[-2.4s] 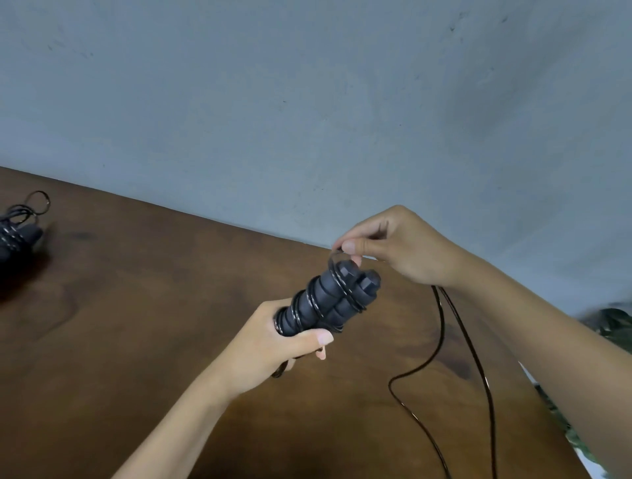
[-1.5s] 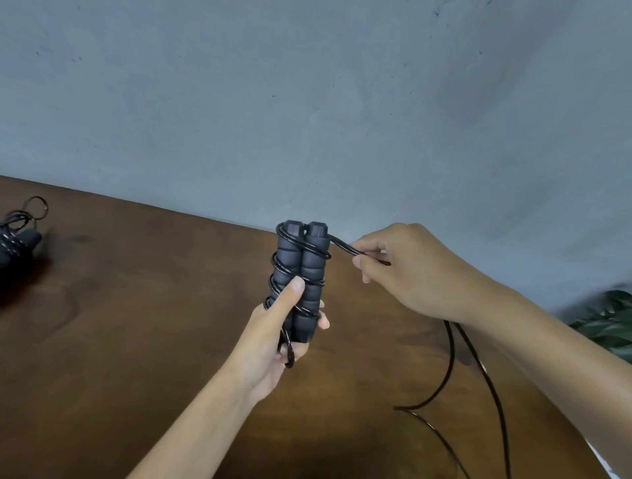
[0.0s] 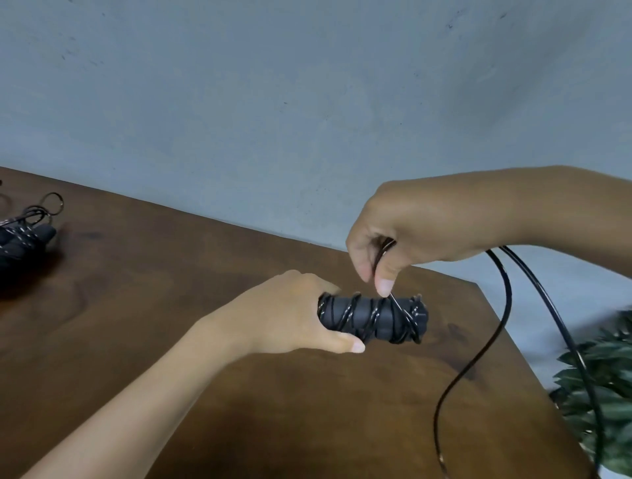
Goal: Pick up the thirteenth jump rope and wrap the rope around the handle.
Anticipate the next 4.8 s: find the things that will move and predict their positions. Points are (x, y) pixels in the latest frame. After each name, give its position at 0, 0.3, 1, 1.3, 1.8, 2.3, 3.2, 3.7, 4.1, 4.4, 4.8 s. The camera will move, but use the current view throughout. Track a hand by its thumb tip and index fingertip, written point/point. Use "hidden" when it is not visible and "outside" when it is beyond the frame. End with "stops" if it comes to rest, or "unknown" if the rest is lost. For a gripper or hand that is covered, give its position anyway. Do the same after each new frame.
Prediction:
black jump rope with foam handles: (367, 318) (371, 311) (355, 271) (355, 263) (291, 240) (266, 238) (284, 235) (301, 252) (318, 254) (334, 261) (348, 270)
left hand: (363, 349)/(327, 329) (369, 341)/(340, 311) (363, 307)/(345, 274) (362, 296)/(347, 272) (299, 237)/(315, 262) (276, 230)/(304, 252) (313, 245)/(341, 267) (315, 253)/(371, 290) (347, 268)/(350, 270) (330, 249)/(355, 260) (307, 241)/(330, 246)
right hand: (372, 297)/(365, 285) (354, 272)/(359, 267) (370, 276)/(367, 297) (380, 264)/(371, 296) (355, 274)/(335, 283) (304, 301)/(292, 330) (308, 304)/(302, 339) (317, 314)/(318, 289) (336, 315)/(345, 277) (355, 318)/(366, 277) (375, 320)/(383, 278)

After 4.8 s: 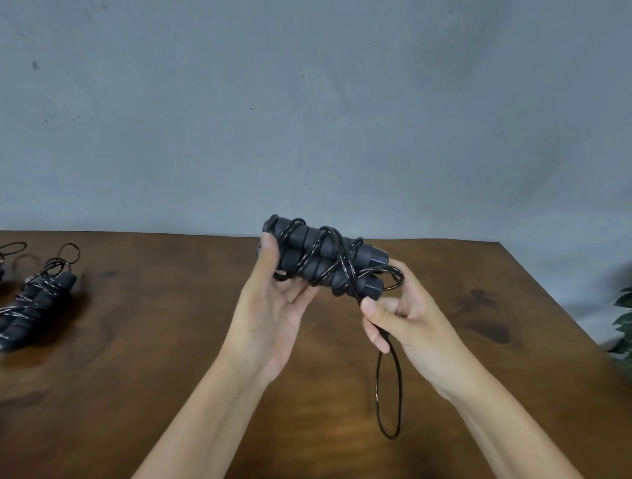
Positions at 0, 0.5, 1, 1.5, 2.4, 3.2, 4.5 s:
black jump rope with foam handles: (324, 257) (333, 284) (338, 317) (358, 324) (371, 305) (391, 359) (356, 300)
left hand: (272, 237)/(307, 237) (302, 258)/(321, 261) (385, 297)/(359, 318) (396, 295)/(375, 320) (391, 263)/(382, 295) (444, 380)/(400, 365) (371, 263)/(365, 288)
right hand: (359, 300)/(362, 258) (381, 315)/(371, 273) (387, 315)/(365, 290) (399, 334)/(378, 294) (421, 283)/(427, 308) (422, 303)/(429, 314) (383, 277)/(394, 289)

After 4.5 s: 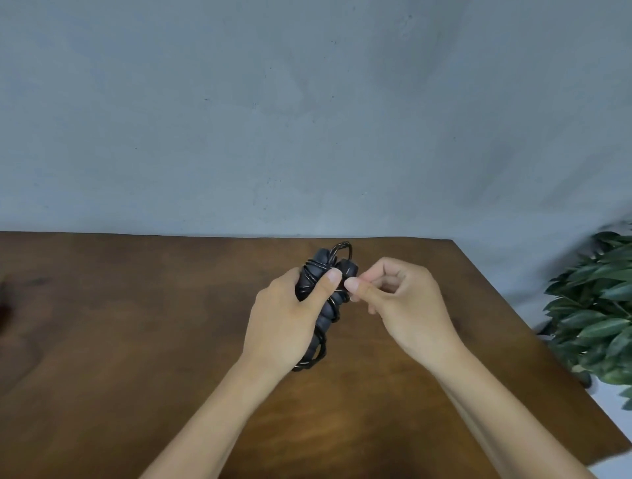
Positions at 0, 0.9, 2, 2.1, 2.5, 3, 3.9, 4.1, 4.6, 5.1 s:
black jump rope with foam handles: (320, 304) (287, 268) (302, 302) (304, 306) (308, 309) (312, 304) (316, 321) (316, 322) (326, 320) (326, 331)
left hand: (335, 266)/(329, 291) (301, 255)/(271, 286) (312, 279)/(294, 311) (315, 283)/(296, 314) (321, 291)/(295, 324) (329, 296)/(296, 321) (338, 304)/(320, 315) (339, 304)/(316, 315) (346, 310)/(341, 284) (350, 321)/(340, 306)
right hand: (347, 280)/(358, 293) (372, 286)/(342, 327) (377, 289)/(365, 284) (378, 289)/(375, 278) (357, 304)/(354, 280) (359, 303)/(349, 283) (363, 304)/(368, 325) (361, 305)/(381, 338) (360, 302)/(373, 330) (357, 283)/(354, 289)

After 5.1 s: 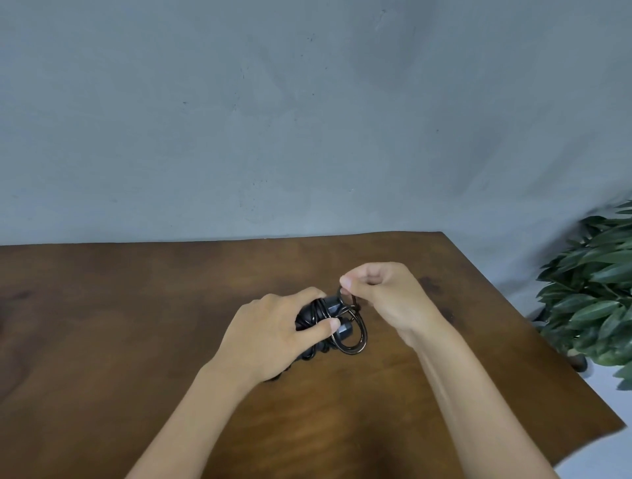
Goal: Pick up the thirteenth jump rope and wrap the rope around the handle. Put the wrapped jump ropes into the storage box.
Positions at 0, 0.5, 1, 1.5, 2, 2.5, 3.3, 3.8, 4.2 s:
black jump rope with foam handles: (314, 328) (305, 337) (300, 355) (265, 386) outside outside outside outside hidden
left hand: (336, 316)/(327, 302) (323, 310)/(317, 308) (313, 318)/(304, 332) (249, 335)/(250, 354) (96, 472)/outside outside outside unknown
right hand: (343, 279)/(340, 285) (387, 265)/(381, 265) (362, 282)/(356, 292) (291, 325)/(270, 339) (161, 430)/(153, 445) outside outside outside unknown

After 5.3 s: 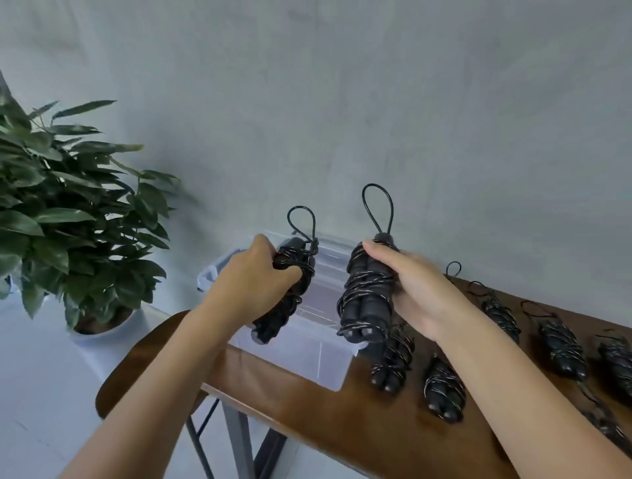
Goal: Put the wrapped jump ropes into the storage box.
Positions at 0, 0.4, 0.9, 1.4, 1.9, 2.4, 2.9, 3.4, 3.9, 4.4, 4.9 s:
black jump rope with foam handles: (368, 291) (312, 269) (283, 288) (274, 303) (276, 316) (274, 321) (273, 317) (282, 313) stops
black jump rope with foam handles: (283, 288) (252, 253) (257, 272) (249, 295) (248, 300) (250, 309) (251, 309) (256, 301) stops
left hand: (291, 266)/(274, 260) (262, 238)/(269, 213) (268, 279)/(284, 261) (262, 296)/(272, 279) (255, 293)/(269, 290) (258, 294)/(270, 292) (259, 298)/(275, 291) (276, 286)/(280, 275) (366, 270)/(352, 271) (425, 323)/(418, 320) (409, 343)/(403, 328)
right hand: (361, 243)/(353, 253) (304, 238)/(306, 243) (279, 262)/(283, 267) (260, 280)/(274, 294) (272, 304)/(280, 305) (273, 307)/(279, 312) (266, 306)/(275, 311) (285, 283)/(304, 291) (384, 257)/(381, 263) (464, 353)/(477, 355) (428, 355)/(459, 355)

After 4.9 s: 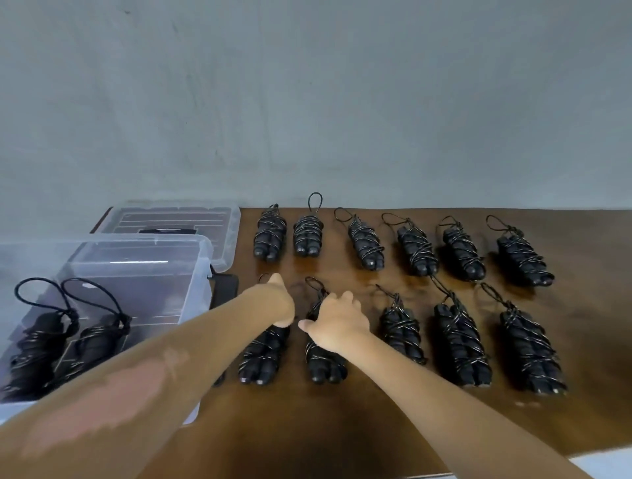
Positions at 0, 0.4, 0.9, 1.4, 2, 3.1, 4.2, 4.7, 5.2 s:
black jump rope with foam handles: (265, 348) (273, 343) (278, 319) (148, 253) (83, 340) (105, 368) (83, 372) (90, 375) (90, 371)
black jump rope with foam handles: (324, 348) (334, 341) (347, 316) (289, 262) (129, 273) (125, 288) (160, 359) (140, 362) (146, 359)
left hand: (279, 313)/(271, 296) (298, 321)/(271, 285) (313, 294)/(286, 277) (202, 210)/(198, 223) (140, 310)/(141, 293) (155, 333)/(129, 343) (119, 331)/(114, 328) (108, 334)/(125, 315) (118, 333)/(123, 325)
right hand: (301, 319)/(334, 301) (314, 327)/(338, 300) (324, 291)/(339, 280) (269, 225)/(267, 238) (112, 230)/(120, 248) (108, 258)/(142, 232) (136, 340)/(186, 321) (134, 353)/(140, 342) (126, 353)/(154, 349)

